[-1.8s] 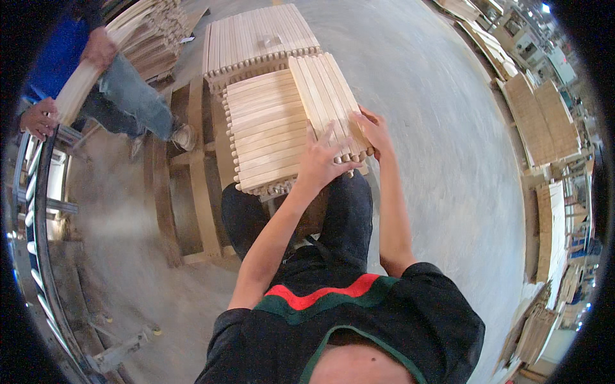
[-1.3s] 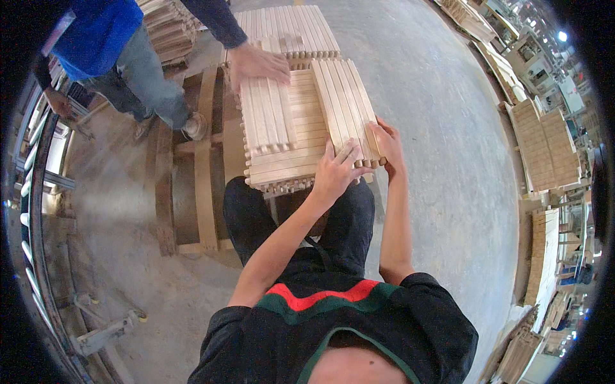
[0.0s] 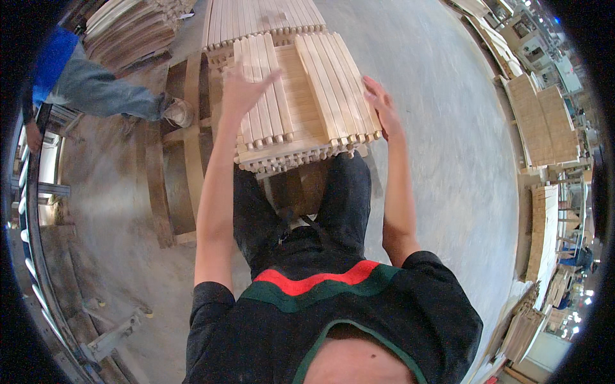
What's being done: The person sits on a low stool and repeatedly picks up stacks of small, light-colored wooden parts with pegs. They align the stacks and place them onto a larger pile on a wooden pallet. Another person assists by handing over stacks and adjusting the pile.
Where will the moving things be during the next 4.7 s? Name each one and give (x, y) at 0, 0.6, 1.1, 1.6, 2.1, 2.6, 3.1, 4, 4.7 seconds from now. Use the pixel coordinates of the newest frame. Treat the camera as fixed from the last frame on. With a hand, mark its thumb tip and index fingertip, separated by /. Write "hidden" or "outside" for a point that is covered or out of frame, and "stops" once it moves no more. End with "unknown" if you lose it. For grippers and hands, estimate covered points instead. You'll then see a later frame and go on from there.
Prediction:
bundle of pegged wooden slats: (262, 91) (289, 96) stops
bundle of pegged wooden slats: hidden hidden hidden hidden hidden hidden (88, 74) (88, 74) (250, 100)
left hand: (278, 76)/(245, 56) (310, 81)/(280, 71) (312, 102)/(286, 83) (334, 154)/(321, 121) (301, 167)/(274, 122) (273, 163)/(240, 124) (296, 157)/(269, 121) (269, 147)/(231, 120) (278, 161)/(253, 123)
right hand: (367, 92)/(366, 79) (359, 100)/(361, 80) (362, 100)/(364, 81) (364, 98)/(363, 80) (386, 101)/(379, 91) (391, 108)/(373, 96) (375, 117)/(372, 101) stops

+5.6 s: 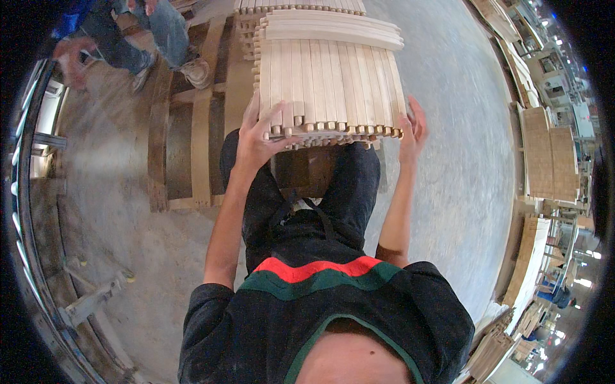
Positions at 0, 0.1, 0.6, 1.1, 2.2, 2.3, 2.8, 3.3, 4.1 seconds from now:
bundle of pegged wooden slats: (282, 84) (281, 86) (273, 74) (260, 77) (272, 57) (273, 56) (280, 60) (286, 91) (286, 91)
bundle of curved wooden slats: (332, 29) (332, 29) (332, 29) (319, 29) outside outside (315, 15) (347, 11) (347, 11)
left hand: (297, 136)/(285, 103) (296, 135)/(282, 100) (320, 134)/(285, 98) (331, 124)/(291, 101) (349, 124)/(325, 78) (349, 125)/(325, 78) (340, 119)/(317, 81) (244, 121)/(206, 104) (239, 53)/(240, 42)
right hand: (401, 113)/(409, 98) (391, 107)/(403, 89) (276, 0)/outside (266, 19)/(272, 16) (337, 19)/outside (332, 23)/outside (328, 25)/outside (404, 27)/(406, 12) (393, 59)/(391, 49)

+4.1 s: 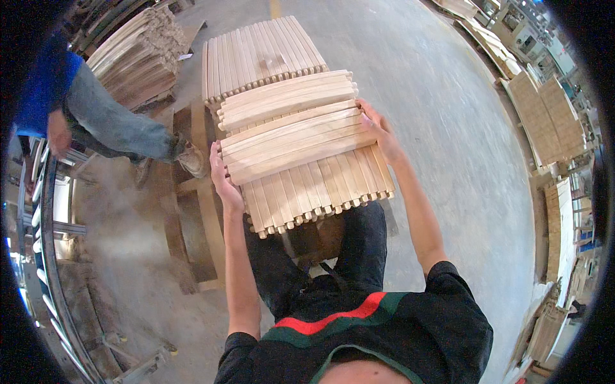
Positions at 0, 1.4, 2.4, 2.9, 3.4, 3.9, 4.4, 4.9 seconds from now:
bundle of curved wooden slats: hidden hidden (290, 168) (316, 174) (314, 168) (313, 166) (311, 160) (320, 162)
left hand: (217, 159)/(216, 142) (203, 120)/(220, 108) (164, 197)/(185, 161) (227, 198)/(228, 172) (223, 182)/(226, 164) (221, 178)/(226, 160) (224, 175)/(224, 160) (308, 222)/(275, 181)
right hand: (361, 116)/(358, 101) (370, 75)/(355, 72) (425, 114)/(398, 98) (405, 142)/(383, 128) (396, 140)/(384, 126) (393, 139)/(382, 124) (394, 138)/(383, 122) (417, 164)/(413, 141)

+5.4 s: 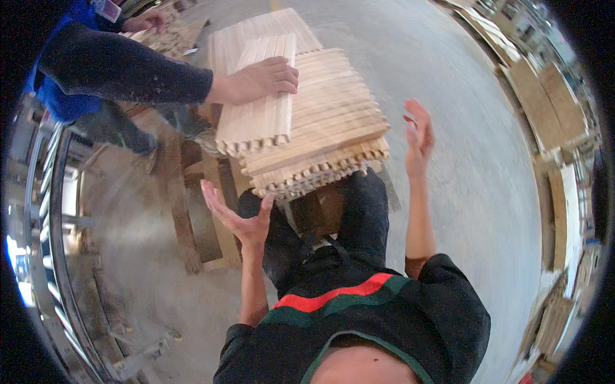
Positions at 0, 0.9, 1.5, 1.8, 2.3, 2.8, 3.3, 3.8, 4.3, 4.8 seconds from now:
small bunch of pegged wooden slats: (250, 96) (271, 117) (264, 104) (275, 86) (303, 76) (266, 89) (268, 108) (268, 113) (267, 126) (261, 107)
few pegged wooden slats: (281, 94) (330, 111) (361, 116) (320, 183) (317, 169) stops
left hand: (273, 193)/(206, 183) (289, 174)/(267, 152) (260, 150)/(242, 123) (247, 119)/(233, 93) (303, 97)/(291, 63) (283, 89)/(260, 58) (283, 104)/(258, 85) (289, 100)/(259, 88) (299, 137)/(272, 102) (287, 137)/(253, 104)
right hand: (407, 124)/(412, 103) (344, 160)/(357, 138) (369, 130)/(373, 111) (359, 179)/(339, 152) (350, 173)/(348, 156) (382, 205)/(388, 197) (339, 221)/(341, 213) (334, 210)/(336, 202) (370, 218)/(376, 204) (334, 117)/(337, 111)

